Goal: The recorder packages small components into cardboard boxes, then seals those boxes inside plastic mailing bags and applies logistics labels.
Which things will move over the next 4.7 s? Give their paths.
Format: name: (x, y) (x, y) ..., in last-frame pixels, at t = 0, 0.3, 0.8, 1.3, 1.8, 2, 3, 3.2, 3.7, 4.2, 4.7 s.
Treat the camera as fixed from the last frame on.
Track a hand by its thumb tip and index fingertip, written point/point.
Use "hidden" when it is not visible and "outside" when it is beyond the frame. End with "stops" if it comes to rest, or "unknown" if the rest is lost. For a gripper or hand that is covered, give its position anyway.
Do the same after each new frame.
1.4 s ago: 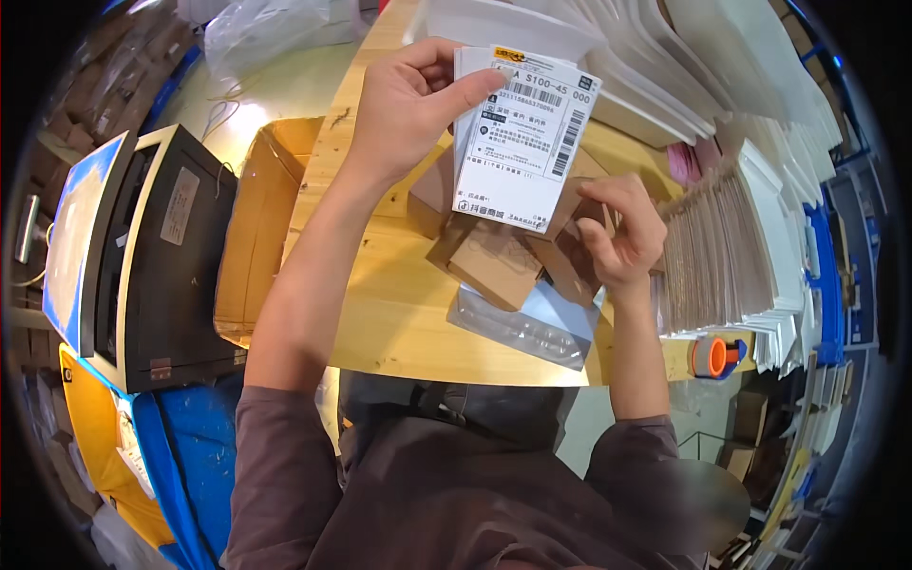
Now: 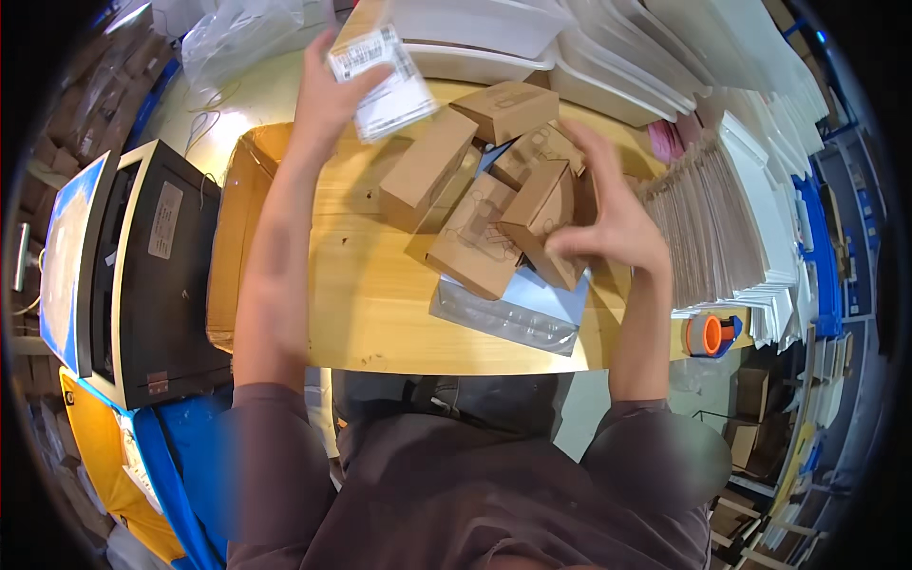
larger printed cardboard box: (428, 168) (428, 168) (496, 185) (513, 188) (359, 137) (352, 145) stops
larger printed cardboard box: (477, 237) (477, 237) (477, 261) (410, 231) (348, 206) (348, 214) stops
plain-sided brown cardboard box: (447, 202) (447, 202) (447, 202) (388, 217) (352, 228) stops
small printed cardboard box: (546, 221) (563, 211) (638, 222) (638, 222) (638, 222) (638, 222) (638, 222) (638, 222) (638, 222) (618, 186) (581, 155)
small printed cardboard box: (506, 110) (506, 110) (506, 110) (506, 110) (506, 110) (506, 110) (448, 107) stops
small printed cardboard box: (539, 151) (539, 151) (539, 151) (539, 151) (539, 151) (561, 169) (632, 118) (619, 161) (604, 203) (587, 138) (533, 107)
pale blue plastic mailing bag: (520, 302) (520, 302) (520, 302) (520, 302) (520, 302) (520, 302) (520, 302) (544, 246) (515, 243) stops
left hand: (385, 71)/(358, 44) (428, 88)/(385, 64) (469, 172)/(447, 173) (491, 183)/(468, 140) (336, 121)/(325, 110) (374, 97)/(360, 43) (518, 147)/(518, 105) (538, 197)/(545, 162) (558, 223)/(562, 173) (582, 227)/(607, 142) (533, 157)/(576, 101)
right hand: (550, 222)/(564, 146) (552, 213)/(566, 147) (532, 205)/(535, 169) (555, 182)/(535, 137) (418, 178)/(426, 143) (519, 156)/(561, 106) (576, 136)/(629, 89) (590, 175)/(635, 124) (597, 170)/(628, 166) (634, 141)/(636, 147) (614, 122)/(606, 126)

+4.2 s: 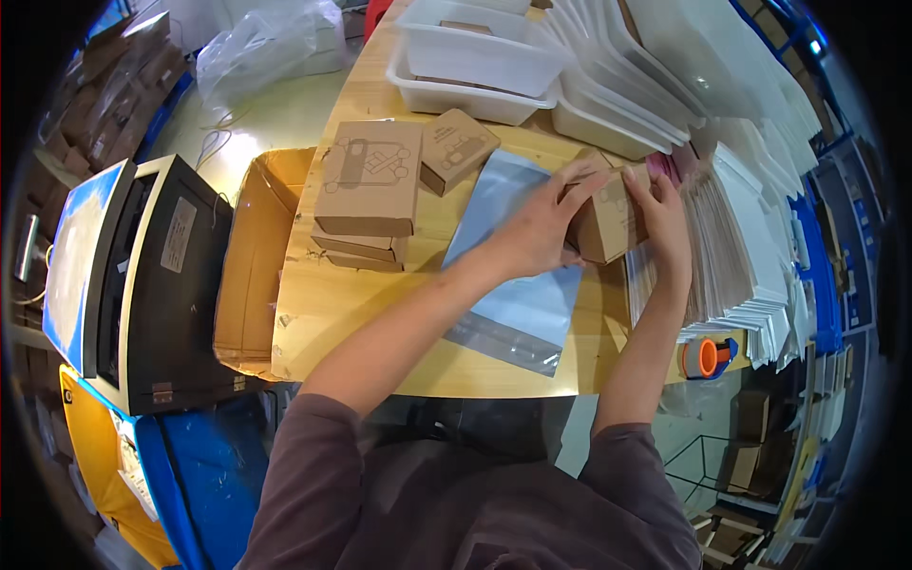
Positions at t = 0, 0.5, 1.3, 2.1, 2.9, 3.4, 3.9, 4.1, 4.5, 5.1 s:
small printed cardboard box: (613, 218) (578, 189) (597, 143) (573, 152) (559, 165) (546, 160) (542, 168) (538, 178) (537, 179) (541, 153)
small printed cardboard box: (584, 174) (535, 145) (406, 100) (412, 116) stops
left hand: (579, 257)/(603, 176) (534, 191)/(574, 138) (467, 133)/(470, 99) (553, 165)/(545, 136) (541, 175)/(540, 145) (544, 163)/(527, 129) (540, 163)/(528, 145) (523, 164)/(512, 160) (526, 157)/(520, 157) (529, 161)/(502, 135)
right hand: (628, 174)/(631, 179) (610, 156)/(603, 159) (633, 163)/(617, 152) (544, 186)/(586, 135) (564, 181)/(591, 137) (562, 173)/(576, 132) (554, 176)/(568, 142) (571, 176)/(570, 157) (561, 176)/(557, 149) (547, 173)/(593, 130)

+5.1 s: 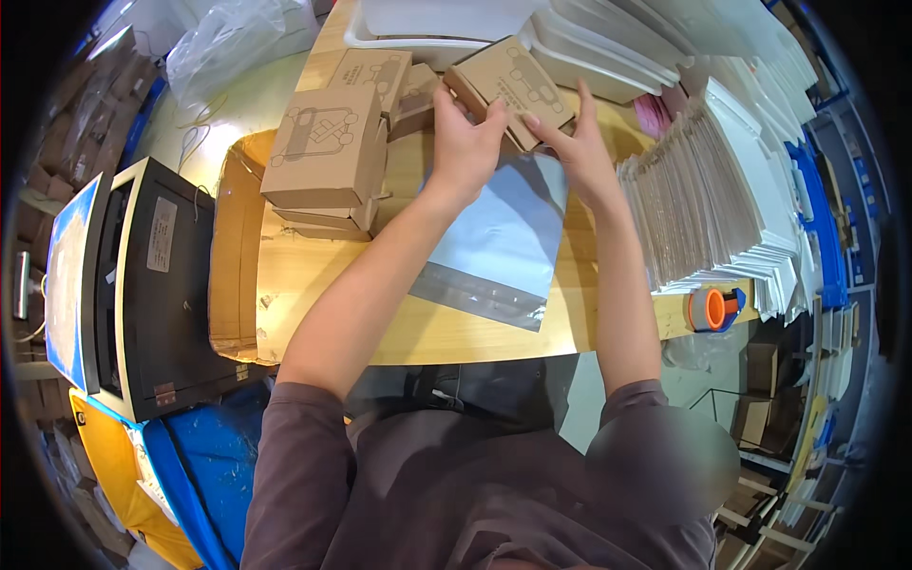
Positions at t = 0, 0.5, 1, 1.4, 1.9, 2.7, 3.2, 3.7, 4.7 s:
small printed cardboard box: (509, 93) (633, 120) (555, 430) (557, 352) (536, 323) (575, 277) (585, 237) (611, 240) hidden
pale blue plastic mailing bag: (492, 232) (492, 232) (513, 217) (482, 226) (467, 220) (489, 223) (478, 208) (511, 201) (428, 200)
left hand: (503, 108)/(473, 84) (496, 235)/(501, 215) (495, 269)/(490, 262) (486, 261)/(480, 261) (516, 239)/(508, 229) (506, 243)/(529, 230) (514, 237)/(545, 209) (520, 225)/(547, 196) (546, 256)/(559, 248)
right hand: (524, 119)/(571, 71) (655, 160)/(662, 127) (613, 391)/(594, 351) (583, 382)/(586, 330) (565, 350)/(593, 295) (599, 296)/(593, 283) (597, 249)/(579, 232) (576, 252)/(592, 233) (526, 279)/(550, 246)

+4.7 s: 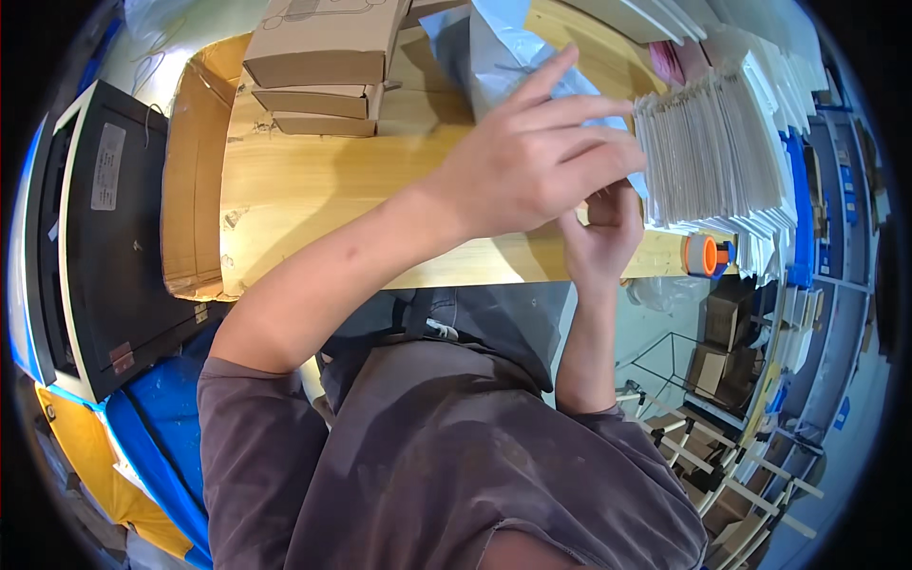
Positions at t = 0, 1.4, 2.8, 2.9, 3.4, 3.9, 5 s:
pale blue plastic mailing bag: (527, 71) (599, 112) (594, 135) (589, 142) (576, 192) (571, 208) (544, 211)
left hand: (606, 171)/(621, 165) (538, 190)/(534, 149) (512, 220)/(515, 221) (512, 240)/(518, 242) (491, 291)/(496, 297) (493, 306)/(494, 306) (479, 206)/(530, 193)
right hand: (552, 196)/(583, 164) (621, 114)/(605, 102) (551, 233)/(556, 204) (539, 239)/(544, 212) (577, 277)/(573, 269) (518, 306)/(516, 287) (609, 244)/(606, 226)

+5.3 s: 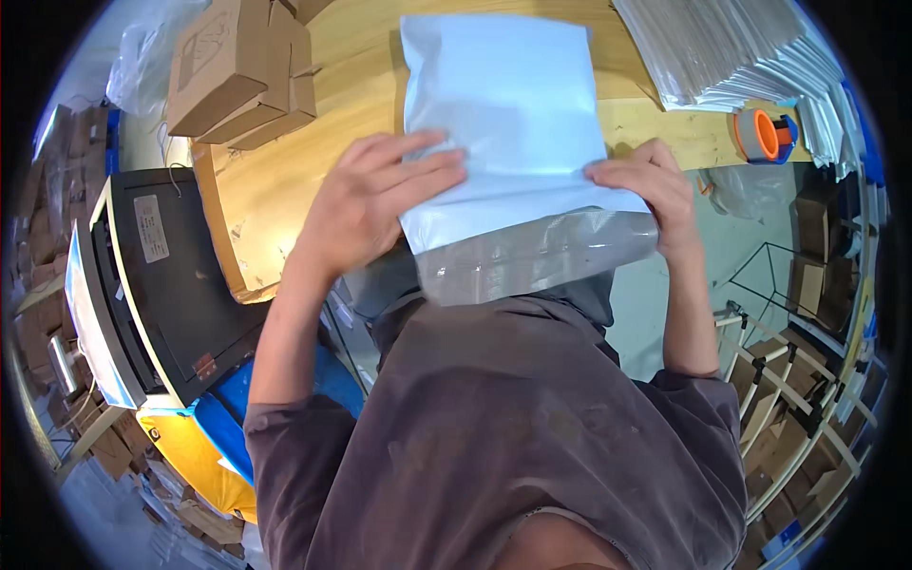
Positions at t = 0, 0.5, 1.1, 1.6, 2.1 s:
pale blue plastic mailing bag: (510, 142) (497, 122) (502, 120) outside outside
left hand: (427, 190)/(460, 170) (395, 130)/(393, 149) (479, 136)/(453, 58) (615, 104)/(614, 49) (219, 262)/(213, 242)
right hand: (606, 182)/(587, 174) (592, 131)/(610, 165) (579, 126)/(592, 82) (687, 182)/(675, 157) (561, 150)/(546, 135)

